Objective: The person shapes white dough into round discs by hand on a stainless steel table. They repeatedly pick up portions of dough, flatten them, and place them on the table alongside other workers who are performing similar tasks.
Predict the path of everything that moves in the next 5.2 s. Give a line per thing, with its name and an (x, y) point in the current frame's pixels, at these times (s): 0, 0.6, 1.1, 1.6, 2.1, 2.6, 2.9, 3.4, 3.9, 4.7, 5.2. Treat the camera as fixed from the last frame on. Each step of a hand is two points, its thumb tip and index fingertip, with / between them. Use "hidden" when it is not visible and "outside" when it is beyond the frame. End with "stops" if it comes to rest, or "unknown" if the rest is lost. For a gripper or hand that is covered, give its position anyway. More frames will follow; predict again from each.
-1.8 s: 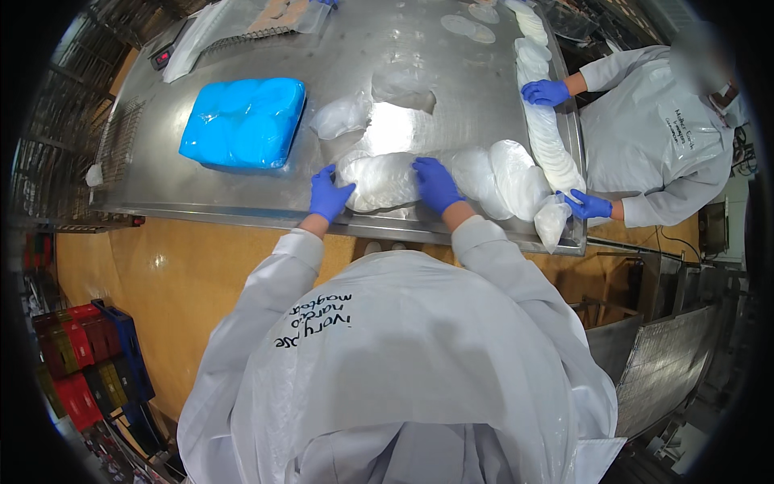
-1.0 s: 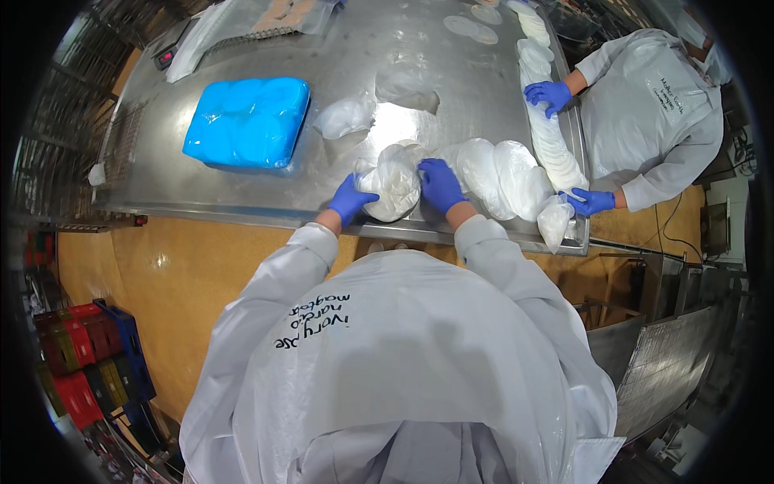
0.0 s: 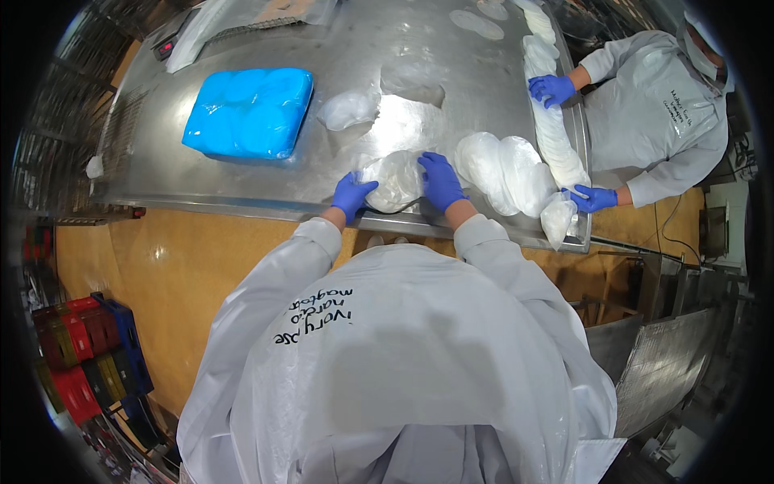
stack of white round sheets: (394, 181) (392, 181) (393, 173) (390, 175) (414, 163) (515, 168) (491, 166) (464, 189) (515, 71) (503, 93) (517, 69)
left hand: (377, 183)/(371, 175) (376, 182)/(371, 174) (378, 182)/(374, 174) (358, 161)/(368, 172) (356, 158)/(376, 171) (495, 163)/(478, 138) (471, 162)/(466, 142) (459, 193)/(454, 178) (460, 73)/(478, 68) (489, 100)/(481, 85) (465, 64)/(482, 58)
right hand: (422, 182)/(413, 160) (415, 180)/(407, 159) (400, 193)/(386, 174) (396, 181)/(393, 167) (384, 196)/(381, 184) (491, 191)/(502, 176) (508, 178)/(534, 165) (470, 211)/(476, 170) (519, 94)/(539, 77) (513, 102)/(516, 94) (517, 84)/(552, 63)

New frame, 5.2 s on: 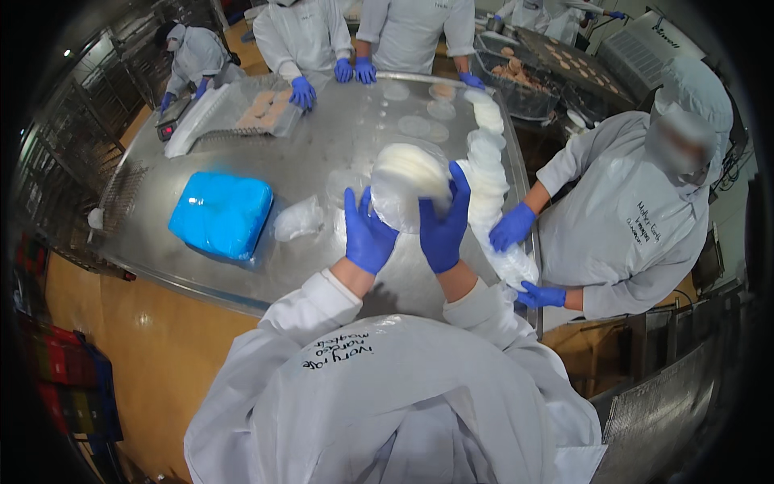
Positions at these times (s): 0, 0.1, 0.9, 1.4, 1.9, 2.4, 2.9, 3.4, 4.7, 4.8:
stack of white round sheets: (410, 186) (402, 189) (420, 222) (414, 278) (418, 289) (457, 209) (430, 229) stops
blue plastic package: (221, 214) (221, 214) (221, 214) (221, 214) (221, 214) (221, 214) (221, 214) (226, 212) (250, 239) (252, 239)
crumpled clear plastic bag: (299, 219) (299, 219) (299, 219) (299, 219) (299, 219) (299, 219) (297, 222) (324, 204) stops
single translucent round sheet: hidden hidden hidden (468, 211) (498, 245) (498, 245) (498, 245) (498, 245) hidden hidden
left hand: (364, 189)/(388, 177) (381, 194)/(404, 174) (384, 217)/(414, 213) (400, 272)/(412, 258) (408, 282)/(411, 264) (356, 252)/(357, 237) (306, 248)/(293, 240) (251, 217)/(236, 208) (278, 262)/(274, 260) (266, 255)/(260, 243)
right hand: (414, 200)/(451, 169) (404, 209)/(457, 171) (431, 227)/(449, 215) (472, 234)/(472, 226) (433, 280)/(446, 258) (469, 217)/(479, 201) (375, 238)/(376, 227) (364, 244)/(365, 232) (401, 307)/(408, 289) (402, 313)/(413, 289)

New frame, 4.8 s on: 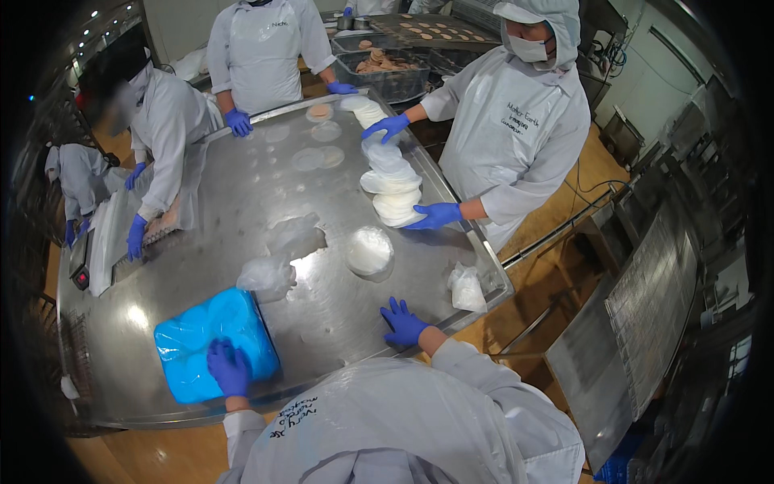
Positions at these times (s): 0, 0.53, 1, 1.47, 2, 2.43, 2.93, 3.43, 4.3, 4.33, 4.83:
blue plastic package: (216, 345) (212, 350) (201, 359) (207, 356) (211, 350) (210, 352) (210, 348) (214, 346) (211, 352) stops
left hand: (238, 353)/(226, 345) (238, 349)/(210, 337) (241, 353)/(195, 353) (223, 357)/(200, 352) (216, 335)/(205, 331) (204, 333)/(199, 340) stops
right hand: (385, 336)/(381, 310) (324, 335)/(316, 326) (219, 349)/(214, 345) (233, 353)/(218, 345) (236, 357)/(217, 342) (244, 359)/(243, 356) (263, 364)/(254, 358) (277, 288)/(262, 268) (129, 151)/(125, 116) (114, 166)/(107, 131) (194, 316)/(167, 304)

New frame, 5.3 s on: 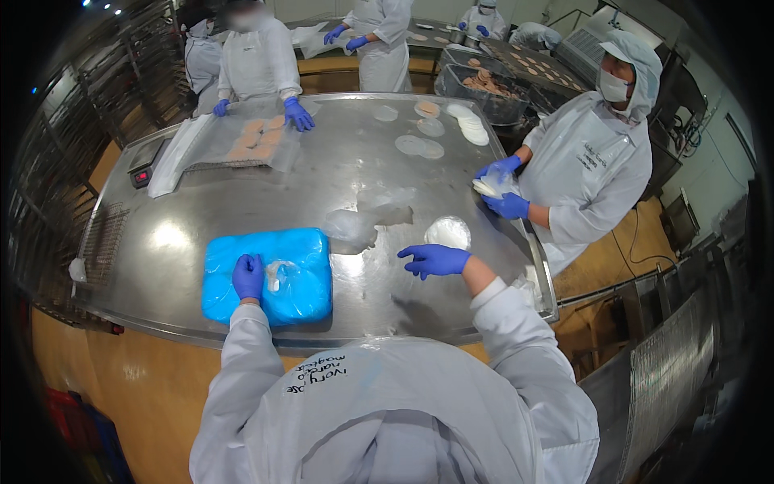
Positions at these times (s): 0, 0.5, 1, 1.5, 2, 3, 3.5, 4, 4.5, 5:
left hand: (259, 256)/(254, 267) (257, 256)/(253, 265) (258, 256)/(256, 265) (257, 257)/(254, 266) (259, 257)/(256, 266) (256, 258)/(254, 267) (311, 209)/(301, 201) (319, 213)/(310, 206) (294, 186)/(310, 175) (299, 269)/(282, 255)
right hand: (409, 272)/(401, 260) (413, 309)/(424, 270) (410, 285)/(415, 251) (360, 92)/(380, 59) (392, 258)/(402, 249) (395, 289)/(404, 258) (358, 251)/(362, 243) (304, 268)/(303, 253) (319, 275)/(306, 262) (405, 294)/(407, 259)

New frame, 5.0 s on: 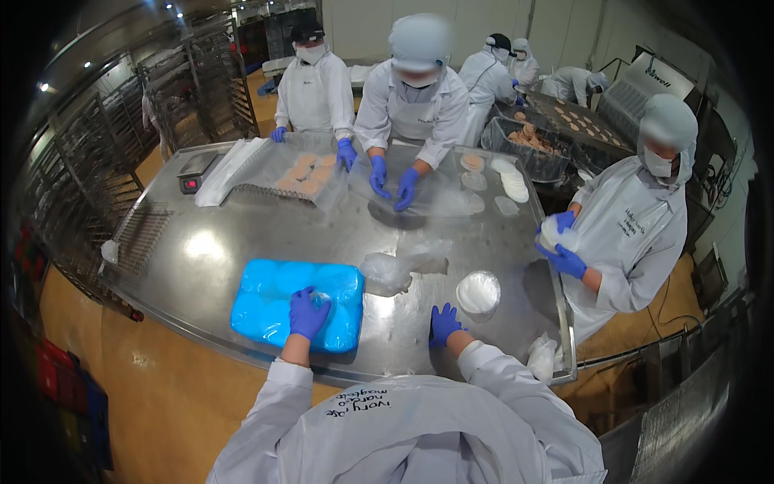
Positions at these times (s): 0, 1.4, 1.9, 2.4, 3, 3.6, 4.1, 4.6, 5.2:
left hand: (331, 304)/(316, 288) (331, 304)/(317, 303) (335, 298)/(318, 301) (332, 299)/(318, 303) (334, 297)/(317, 302) (335, 290)/(320, 301) (337, 290)/(318, 301) (338, 285)/(318, 295) (337, 292)/(317, 303)
right hand: (429, 341)/(436, 308) (446, 249)/(450, 229) (508, 260)/(520, 228) (422, 356)/(416, 316) (423, 356)/(413, 315) (420, 350)/(411, 314) (423, 355)/(407, 314) stops

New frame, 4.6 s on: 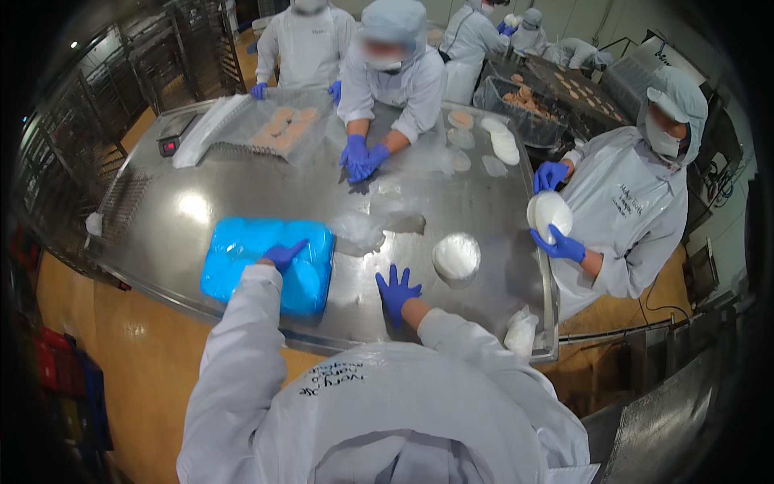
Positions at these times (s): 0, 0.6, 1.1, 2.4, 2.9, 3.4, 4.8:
blue plastic package: (269, 265) (267, 265) (268, 264) (251, 243) stops
left hand: (306, 243)/(288, 252) (304, 250)/(286, 262) (303, 252)/(286, 263) (275, 245)/(260, 246) (277, 243)/(261, 245) (276, 243)/(260, 246) (272, 254)/(263, 242)
right hand: (393, 322)/(379, 274) (392, 322)/(379, 275) (386, 318)/(379, 270) (390, 318)/(396, 270) (422, 329)/(444, 303) (454, 324)/(478, 306) (456, 320)/(488, 284)

